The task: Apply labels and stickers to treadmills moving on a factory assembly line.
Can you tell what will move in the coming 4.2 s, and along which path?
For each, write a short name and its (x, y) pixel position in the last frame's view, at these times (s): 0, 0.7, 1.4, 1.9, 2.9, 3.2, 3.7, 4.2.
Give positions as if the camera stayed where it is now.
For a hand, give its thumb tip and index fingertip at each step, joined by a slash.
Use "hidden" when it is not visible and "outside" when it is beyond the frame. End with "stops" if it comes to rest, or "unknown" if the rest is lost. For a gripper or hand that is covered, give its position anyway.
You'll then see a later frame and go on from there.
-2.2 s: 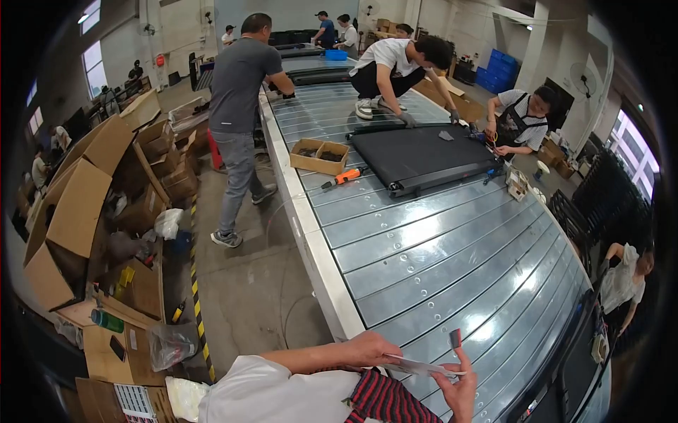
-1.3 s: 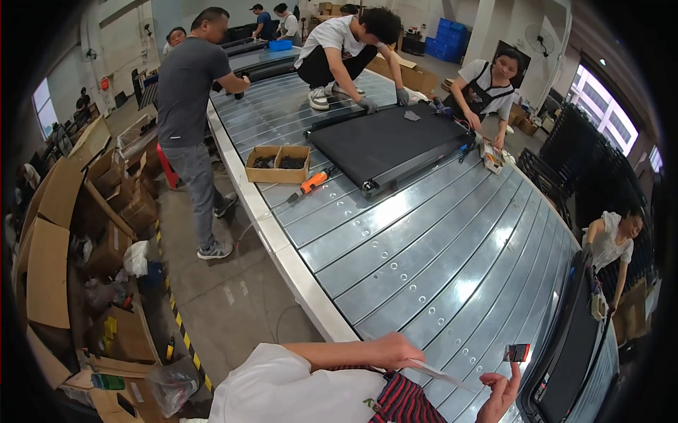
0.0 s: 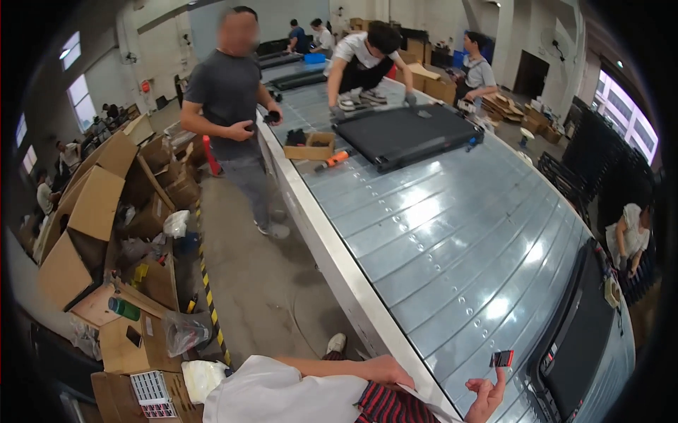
small red and black sticker: (502, 358) (467, 317) (425, 280) (406, 328) (366, 346) (362, 344) (356, 343) (355, 341)
white sticker backing sheets: (432, 405) (419, 375) (395, 334) (402, 376) (402, 389) (411, 381) (415, 377) (414, 371)
left hand: (401, 389)/(409, 388) (386, 365)/(392, 364) (368, 321)/(382, 319) (382, 381)/(387, 374) (385, 401)/(388, 392) (380, 396)/(388, 381) (384, 389)/(395, 375) (384, 380)/(396, 367)
right hand: (486, 382)/(492, 370) (455, 346)/(466, 330) (417, 308)/(427, 291) (411, 350)/(410, 336) (377, 359)/(372, 348) (374, 357)/(368, 347) (369, 357)/(362, 346) (366, 354)/(359, 344)

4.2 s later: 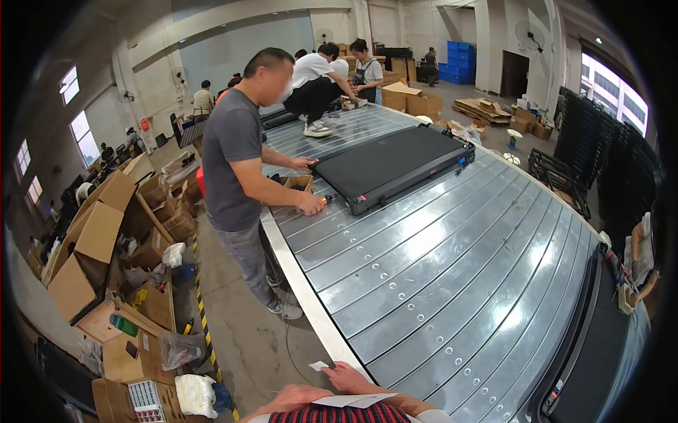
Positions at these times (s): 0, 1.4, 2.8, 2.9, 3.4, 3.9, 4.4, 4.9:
small red and black sticker: (319, 366) (329, 358) (395, 374) (412, 367) (415, 368) (421, 363) (411, 338) (395, 338)
white sticker backing sheets: (353, 401) (339, 381) outside outside (424, 422) (406, 405) (396, 394) (394, 408)
left hand: (320, 406)/(333, 395) (317, 389)/(324, 380) outside outside (397, 418)/(413, 413) (390, 405)/(405, 401) (391, 389)/(401, 391) (381, 396)/(390, 397)
right hand: (331, 379)/(323, 369) (341, 367)/(336, 360) (391, 390)/(400, 379) (406, 387)/(414, 375) (414, 395)/(416, 377) (417, 387)/(422, 372) (405, 370)/(413, 354) (390, 370)/(397, 349)

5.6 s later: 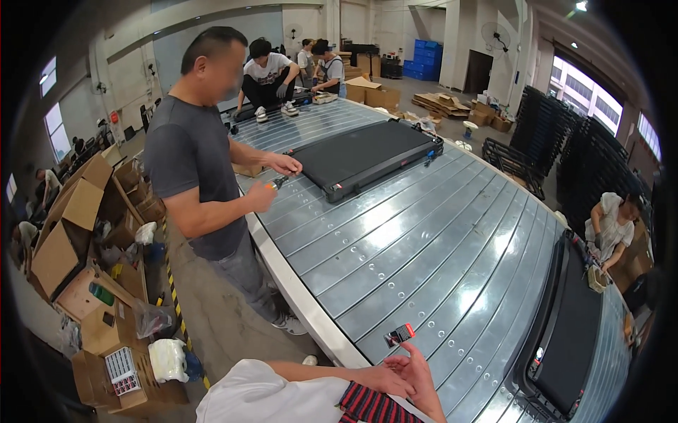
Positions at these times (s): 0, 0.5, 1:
small red and black sticker: (399, 335) (386, 324) (372, 303)
white sticker backing sheets: (411, 408) (406, 404) (391, 383)
left hand: (390, 401)/(402, 399) (384, 392)/(397, 393) (371, 370)/(384, 371)
right hand: (415, 353)/(403, 344) (400, 339)/(390, 334) (385, 314)/(377, 313)

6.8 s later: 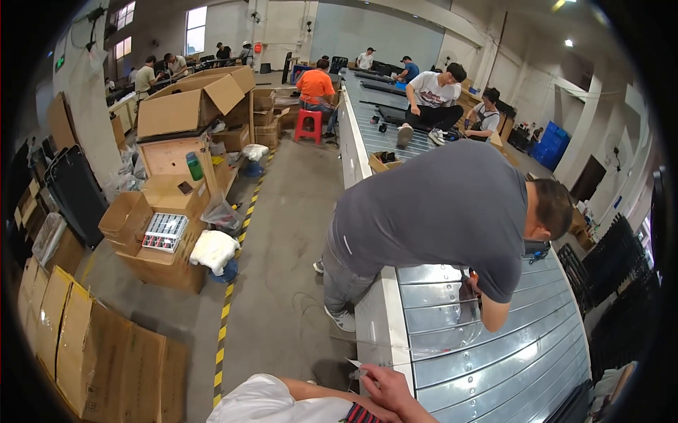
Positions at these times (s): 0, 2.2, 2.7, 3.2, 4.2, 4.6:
small red and black sticker: (356, 364) (235, 285) (269, 261) (372, 242) (399, 220) (421, 225)
white sticker backing sheets: hidden hidden hidden (363, 289) (395, 237) (400, 242)
right hand: (363, 379)/(363, 367) (243, 296)/(243, 288) (275, 275)/(276, 266) (376, 255)/(377, 248) (403, 230)/(405, 224) (423, 235)/(426, 227)

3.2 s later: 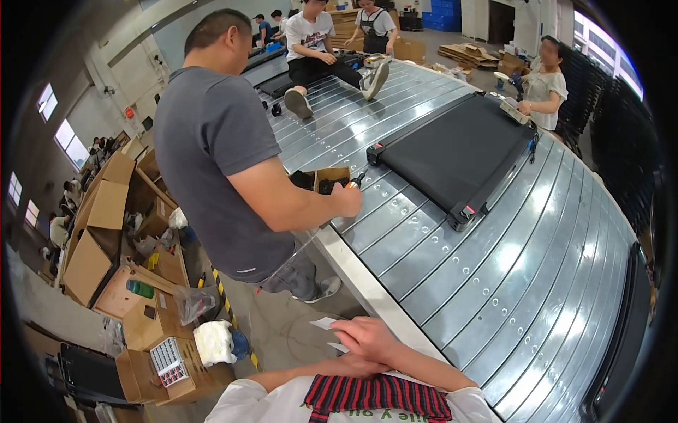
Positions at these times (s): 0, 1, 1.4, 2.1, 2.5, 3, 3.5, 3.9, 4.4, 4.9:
small red and black sticker: (323, 324) (328, 235) (361, 211) (384, 216) (372, 209) (418, 191) (482, 204) (477, 198) stops
white sticker backing sheets: (355, 354) (350, 275) (359, 271) (375, 265) (373, 261) (410, 293) (416, 262) (429, 258) (444, 235) (448, 226)
left hand: (385, 370)/(396, 361) (380, 307)/(394, 299) (412, 293)/(423, 288) (412, 295)/(418, 292) (408, 294)/(416, 291) (387, 270)/(399, 274) (398, 246)/(409, 249) (416, 245)/(425, 248) (437, 227)/(440, 227) (444, 221)/(450, 220)
right hand: (339, 336)/(335, 328) (353, 267)/(350, 259) (383, 249)/(380, 238) (389, 247)/(389, 237) (387, 244)/(386, 234) (427, 225)/(430, 223) (487, 223)/(487, 227) (478, 213)/(479, 216) stops

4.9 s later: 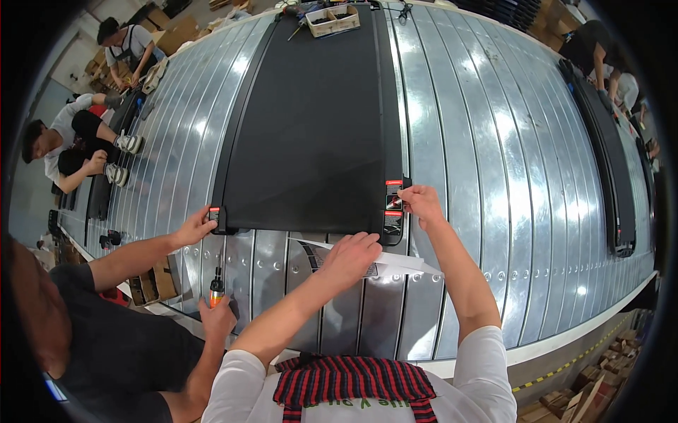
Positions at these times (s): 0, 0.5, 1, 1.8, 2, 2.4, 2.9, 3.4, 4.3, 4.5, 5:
small red and black sticker: (394, 195) (395, 193) (394, 191) (393, 195) (417, 208) stops
white sticker backing sheets: (376, 262) (380, 255) (376, 255) (371, 292) (376, 358) (367, 358) (317, 394) (359, 422) outside outside outside
left hand: (367, 258)/(373, 251) (375, 239)/(379, 235) (378, 233)/(383, 229) (355, 290)/(360, 286) (357, 350)/(363, 347) (335, 370)/(338, 360) (300, 402)/(308, 387) outside/(370, 413) outside outside outside
right hand: (399, 192)/(401, 195) (399, 192)/(400, 197) (398, 192)/(401, 197) (391, 172)/(415, 171) (413, 209)/(431, 202) (426, 317)/(421, 312) (386, 402)/(391, 394) (394, 405)/(391, 390) outside outside outside

